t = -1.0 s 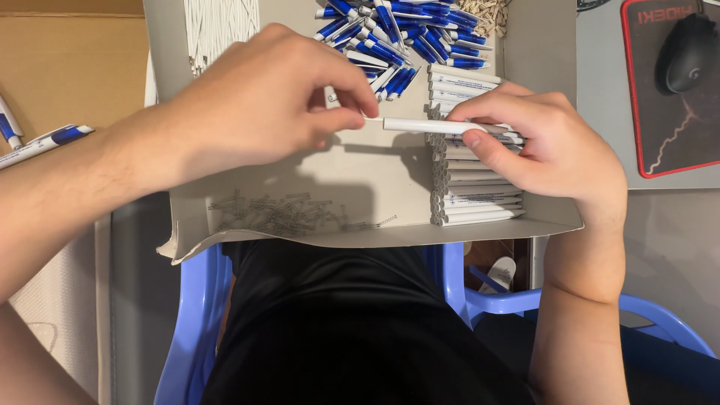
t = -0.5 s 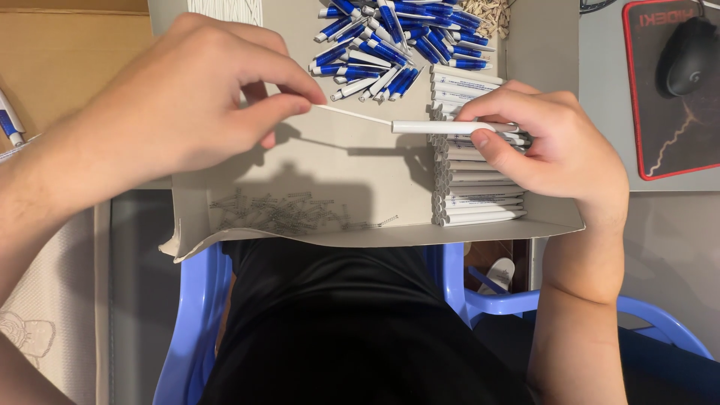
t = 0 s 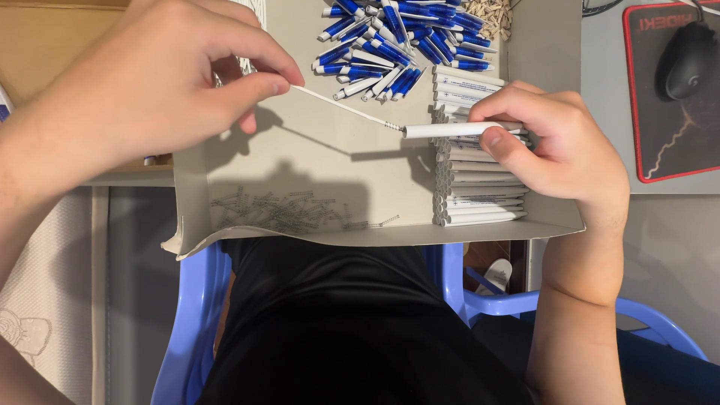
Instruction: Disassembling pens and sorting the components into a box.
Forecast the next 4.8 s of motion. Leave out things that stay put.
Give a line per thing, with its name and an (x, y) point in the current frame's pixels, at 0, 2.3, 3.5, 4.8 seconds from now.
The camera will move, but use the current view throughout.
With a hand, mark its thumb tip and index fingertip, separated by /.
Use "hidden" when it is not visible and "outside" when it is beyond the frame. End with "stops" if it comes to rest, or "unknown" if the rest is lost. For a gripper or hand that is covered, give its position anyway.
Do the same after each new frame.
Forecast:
white pen barrel: (459, 130) (457, 140) (456, 141) (490, 130)
thin white ink refill: (341, 106) (267, 37) stops
small metal spring: (393, 126) hidden hidden (264, 147)
left hand: (282, 81)/(291, 105) (271, 54)/(270, 54) (347, 188)/(366, 197) (81, 58)/(82, 42)
right hand: (488, 129)/(475, 128) (488, 132)/(474, 150) (484, 132)/(466, 143) (529, 144)/(518, 130)

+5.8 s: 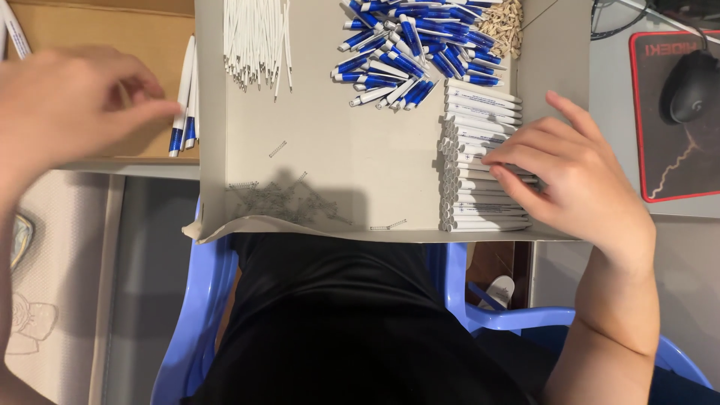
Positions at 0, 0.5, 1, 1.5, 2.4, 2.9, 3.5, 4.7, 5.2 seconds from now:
white pen barrel: hidden (190, 95) (116, 24) (392, 125) (476, 129) (448, 133) (435, 152) (438, 161) (439, 158)
blue pen cap with white clip: hidden (186, 123) (292, 118) (477, 110) (415, 123) (371, 130) (366, 152) (373, 165) (378, 159)
left hand: (178, 105)/(146, 104) (177, 123)/(157, 109) (96, 63)/(97, 64) (329, 132)/(346, 137) (392, 144)/(382, 88) (358, 129)/(342, 137) (350, 150)/(313, 165) (365, 164)/(332, 167) (366, 161)/(334, 167)
right hand: (496, 166)/(489, 163) (496, 162)/(488, 158) (504, 162)/(493, 157) (472, 144)/(474, 146) (461, 136)/(442, 126) (471, 150)/(458, 136) (473, 160)/(459, 166) (479, 154)/(518, 175) (484, 150)/(510, 179)

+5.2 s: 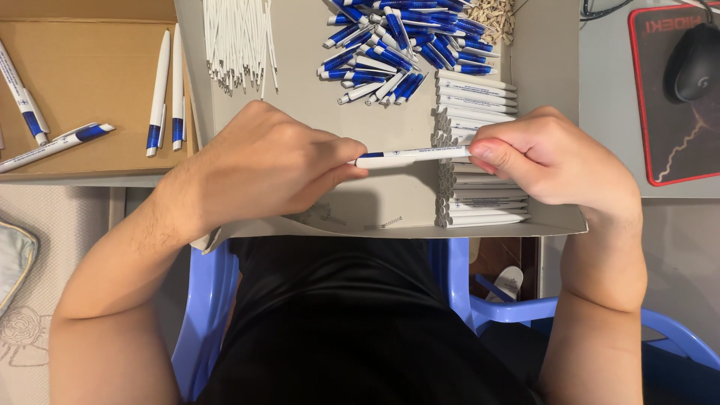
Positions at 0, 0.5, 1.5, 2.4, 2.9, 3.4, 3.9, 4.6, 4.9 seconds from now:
blue pen cap with white clip: (370, 159) (370, 156) (368, 157) (362, 140) (358, 143) stops
left hand: (357, 161)/(325, 170) (353, 154)/(319, 165) (366, 166)/(328, 173) (354, 145)/(357, 141) (346, 147)/(337, 153) (347, 150)/(348, 147) (351, 154)/(348, 155) (347, 154)/(352, 144) (348, 155)/(352, 145)
right hand: (479, 144)/(508, 172) (468, 164)/(452, 165) (466, 161)/(466, 172) (474, 148)/(460, 159) (472, 149)/(468, 154) (479, 140)/(477, 159) (478, 154)/(474, 159) (485, 148)/(482, 161) (483, 154)/(481, 144)

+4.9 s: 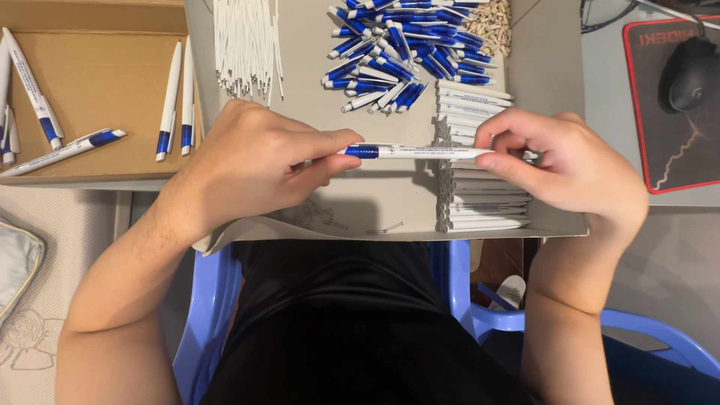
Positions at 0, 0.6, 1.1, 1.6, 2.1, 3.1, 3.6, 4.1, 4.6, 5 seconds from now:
white pen barrel: (435, 152) (435, 157) (436, 152) (442, 152) (440, 156) (443, 156) (444, 160) (446, 159) (449, 159) (453, 151)
right hand: (483, 161)/(481, 151) (488, 159)/(484, 166) (488, 156)/(474, 160) (484, 159)/(485, 154) (479, 166)/(486, 157) (479, 168)/(483, 158) (477, 171)/(480, 160) (475, 175)/(480, 160) (478, 171)/(484, 163) (485, 158)/(480, 153)

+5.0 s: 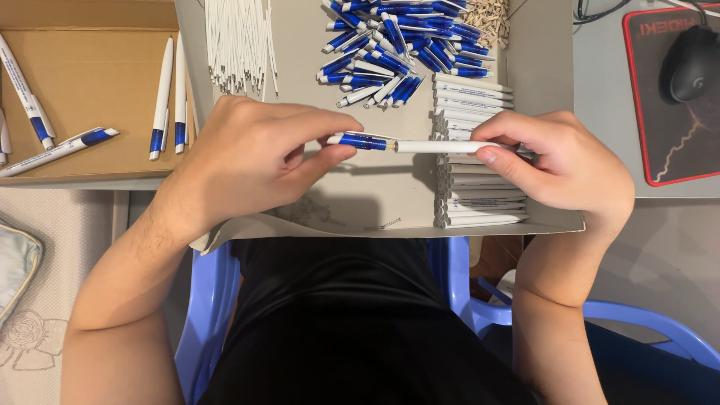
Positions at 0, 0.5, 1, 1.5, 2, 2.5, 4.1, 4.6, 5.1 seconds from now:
white pen barrel: (450, 146) (452, 145) (455, 140) (456, 140) (454, 143) (455, 142) (453, 137) (447, 138) (440, 157)
blue pen cap with white clip: (360, 141) (356, 125) (338, 121) (338, 94) hidden hidden hidden hidden hidden
left hand: (349, 144)/(352, 142) (335, 134)/(345, 117) (321, 133)/(334, 110) (322, 100)/(325, 83) (331, 40)/(325, 44) (334, 56)/(342, 33) unknown
right hand: (482, 152)/(477, 148) (486, 151)/(478, 147) (489, 146)/(481, 150) (491, 144)/(488, 155) (491, 146)/(484, 156) (491, 146)/(489, 158) (491, 144)/(493, 166) (488, 149)/(480, 150) (480, 157)/(469, 152)

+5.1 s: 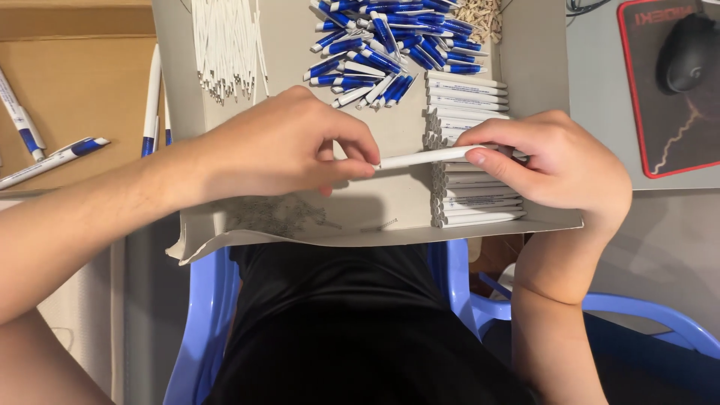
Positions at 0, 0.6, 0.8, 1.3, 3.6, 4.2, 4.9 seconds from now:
white pen barrel: (433, 156) (432, 163) (432, 165) (438, 149) (434, 159) (435, 158) (463, 167)
thin white ink refill: hidden (376, 175) (377, 178) (353, 143) (252, 76) hidden hidden
small metal spring: hidden hidden hidden hidden (378, 168) (374, 184) (398, 214)
left hand: (369, 171)/(372, 177) (376, 188)/(368, 187) (374, 183)/(367, 192) (320, 148)/(318, 161) (261, 27)/(237, 43) (361, 159)/(367, 171) (377, 222)/(391, 207)
right hand: (473, 156)/(462, 150) (471, 159)/(457, 151) (470, 159)/(457, 154) (476, 155)/(466, 147) (473, 158)/(463, 152) (473, 157)/(465, 150) (506, 145)/(496, 151)

